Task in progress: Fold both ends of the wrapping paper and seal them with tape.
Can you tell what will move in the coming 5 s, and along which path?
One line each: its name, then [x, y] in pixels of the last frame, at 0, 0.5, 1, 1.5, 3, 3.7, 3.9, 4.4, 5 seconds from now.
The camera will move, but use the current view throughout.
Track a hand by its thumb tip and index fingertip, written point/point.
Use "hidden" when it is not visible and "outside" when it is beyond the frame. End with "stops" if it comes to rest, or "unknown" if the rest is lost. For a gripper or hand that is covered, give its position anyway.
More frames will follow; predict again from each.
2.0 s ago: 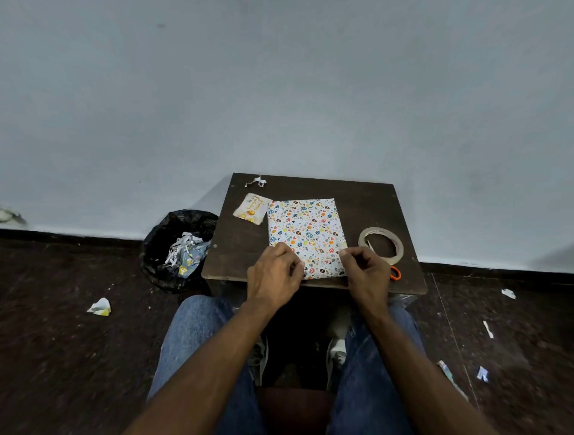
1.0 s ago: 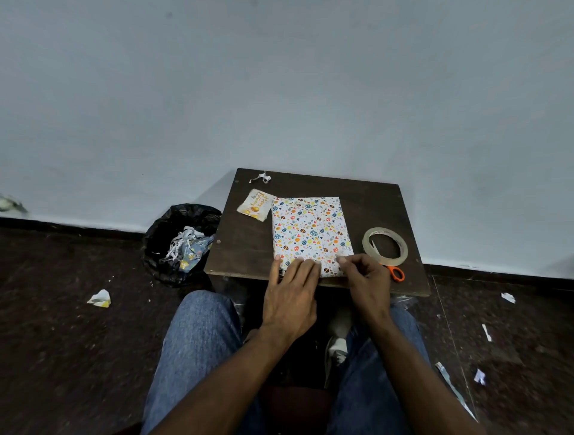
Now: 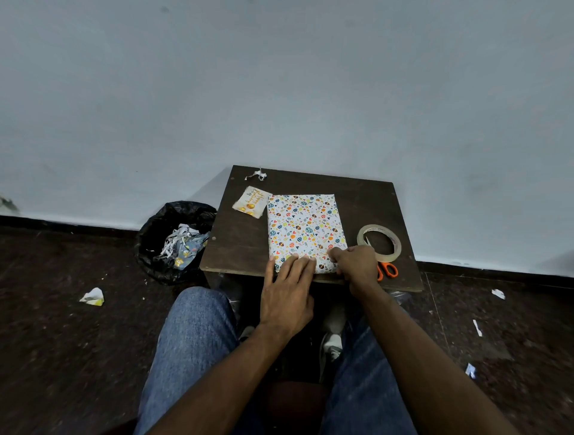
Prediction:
roll of clear tape: [379, 243] [379, 243] [379, 243] [379, 243] [323, 249] [319, 266] [317, 267] [318, 279] [320, 281]
left hand: [305, 301]/[310, 262] [306, 301]/[311, 263] [306, 301]/[311, 263] [305, 299]/[311, 260] [302, 253]/[306, 253] [309, 252]/[305, 256] [307, 248]/[310, 237] [309, 252]/[311, 256] [313, 260]/[314, 256]
right hand: [330, 249]/[333, 264] [324, 250]/[333, 260] [327, 258]/[341, 277] [351, 259]/[360, 270] [311, 273]/[317, 267] [314, 271]/[317, 249] [313, 268]/[313, 256] [310, 275]/[311, 261] [314, 272]/[314, 260]

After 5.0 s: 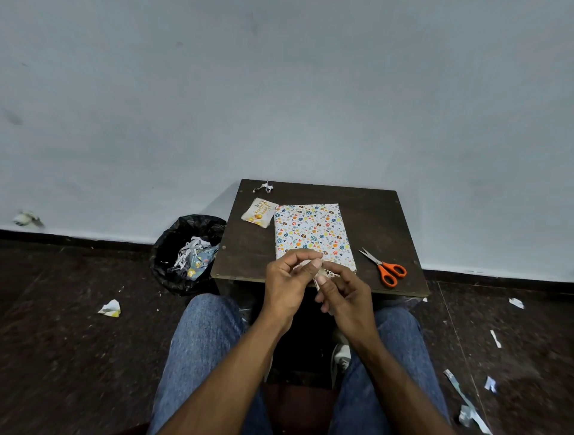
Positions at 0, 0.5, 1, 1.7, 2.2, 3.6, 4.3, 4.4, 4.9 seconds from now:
roll of clear tape: [323, 283] [325, 287] [329, 292] [321, 290] [318, 296] stops
orange-handled scissors: [385, 267] [385, 267] [385, 267] [382, 265] [381, 265] [350, 281] [347, 285] stops
left hand: [317, 264]/[318, 261] [325, 267]/[323, 249] [325, 272]/[327, 243] [324, 268]/[321, 236] [321, 271]/[323, 243] stops
right hand: [318, 276]/[317, 265] [322, 274]/[320, 264] [323, 287]/[325, 258] [390, 275]/[390, 274] [385, 276]/[401, 280] [352, 302]/[371, 290] [349, 304]/[376, 289] stops

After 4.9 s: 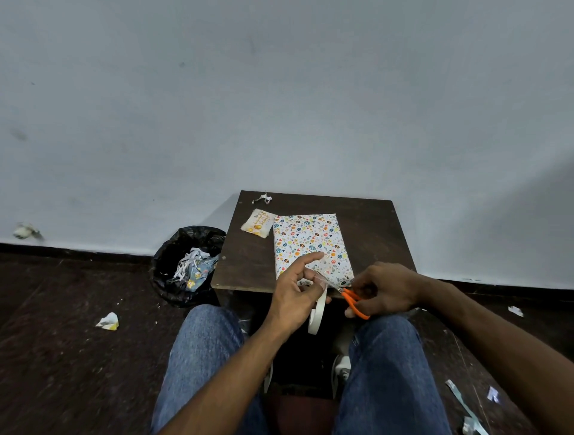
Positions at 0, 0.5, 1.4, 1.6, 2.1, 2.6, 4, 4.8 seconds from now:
roll of clear tape: [316, 308] [315, 304] [332, 276] [339, 264] [342, 258] [330, 256] [383, 255] [383, 255]
orange-handled scissors: [345, 293] [371, 276] hidden hidden [375, 275] stops
small strip of clear tape: hidden [311, 253] [306, 236] [292, 233] [281, 230] [283, 231] [301, 259] [307, 276]
left hand: [320, 283]/[324, 255] [316, 284]/[312, 248] [326, 275]/[311, 233] [319, 273]/[295, 231] [322, 263]/[283, 226] [321, 261]/[285, 229] [310, 281]/[300, 252] [296, 311]/[302, 278]
right hand: [346, 312]/[370, 298] [368, 287]/[395, 288] [328, 283]/[338, 289] [324, 279]/[342, 286] [324, 272]/[334, 283] [319, 277]/[332, 283] [303, 260]/[307, 268] [308, 272]/[311, 277]

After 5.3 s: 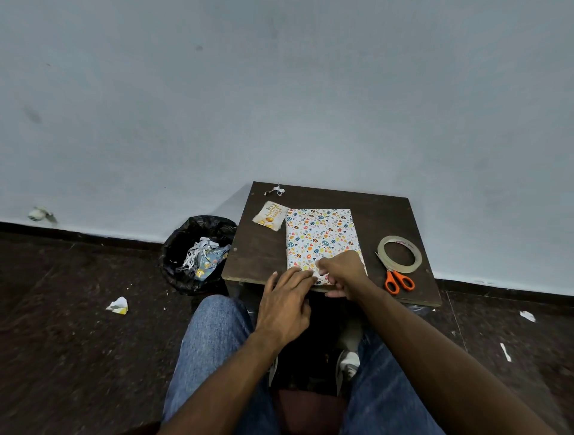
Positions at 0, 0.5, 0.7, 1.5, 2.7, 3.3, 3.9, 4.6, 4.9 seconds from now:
roll of clear tape: [399, 254] [399, 254] [399, 254] [399, 255] [351, 246] [327, 256] [328, 284] [331, 308] [328, 302]
left hand: [304, 305]/[314, 277] [304, 304]/[314, 283] [304, 304]/[312, 287] [306, 304]/[314, 294] [314, 276]/[315, 272] [305, 259]/[308, 261] [318, 267]/[316, 272] [323, 277]/[327, 278] [326, 282]/[327, 285]
right hand: [318, 265]/[320, 273] [314, 262]/[323, 276] [315, 266]/[328, 282] [395, 262]/[395, 260] [348, 270]/[349, 265] [323, 277]/[324, 274] [328, 294]/[322, 268] [323, 298]/[320, 284] [325, 291]/[321, 286]

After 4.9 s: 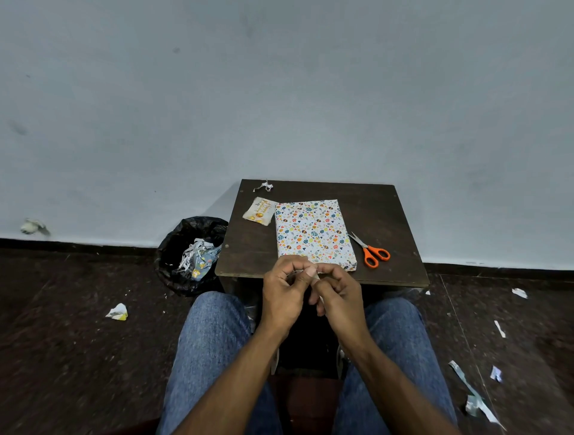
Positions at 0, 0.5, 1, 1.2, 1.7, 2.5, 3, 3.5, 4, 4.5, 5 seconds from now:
roll of clear tape: [317, 287] [316, 288] [317, 289] [316, 292] [306, 293] [305, 295] [306, 297] [313, 301] [316, 305] [316, 302] [323, 298]
orange-handled scissors: [370, 250] [370, 250] [370, 250] [370, 250] [367, 249] [370, 246] [342, 270] [333, 272] [335, 278] [380, 252] [380, 246]
left hand: [314, 269]/[314, 271] [314, 271]/[314, 272] [315, 276]/[310, 250] [313, 273]/[309, 246] [310, 273]/[311, 251] [304, 269]/[306, 246] [302, 268]/[306, 246] [310, 272]/[319, 251] [313, 277]/[323, 253] [314, 274]/[311, 244] [317, 280]/[312, 241]
right hand: [313, 277]/[309, 273] [312, 274]/[310, 272] [313, 289]/[314, 261] [318, 290]/[317, 264] [370, 258]/[376, 257] [377, 262]/[384, 263] [343, 295]/[365, 283] [342, 287]/[363, 278] [340, 300]/[367, 285] [377, 269]/[402, 274] [365, 270]/[371, 273]

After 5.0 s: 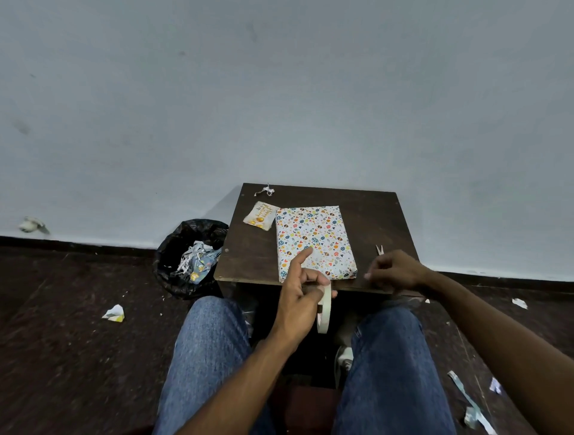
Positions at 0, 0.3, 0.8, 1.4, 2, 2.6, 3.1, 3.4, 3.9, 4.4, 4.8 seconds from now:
roll of clear tape: [323, 307] [338, 290] [343, 260] [355, 248] [374, 246] stops
small strip of clear tape: [310, 250] [306, 240] [280, 236] [291, 240] [296, 251] [306, 260] [353, 276] stops
left hand: [317, 288]/[313, 248] [327, 280]/[310, 239] [319, 267]/[282, 234] [315, 270]/[295, 239] [309, 276]/[301, 250] [310, 283]/[306, 254] [315, 286]/[317, 263] [337, 283]/[338, 258] [346, 280]/[337, 265] [345, 277]/[335, 266] [339, 278]/[334, 264]
right hand: [366, 278]/[371, 281] [325, 291]/[331, 297] [321, 276]/[346, 287] [335, 269]/[355, 277] [364, 255]/[367, 251] [308, 263]/[309, 267] [357, 280]/[360, 285] [357, 281]/[359, 286] [353, 274]/[361, 279] [354, 274]/[361, 279] [357, 285]/[362, 288]

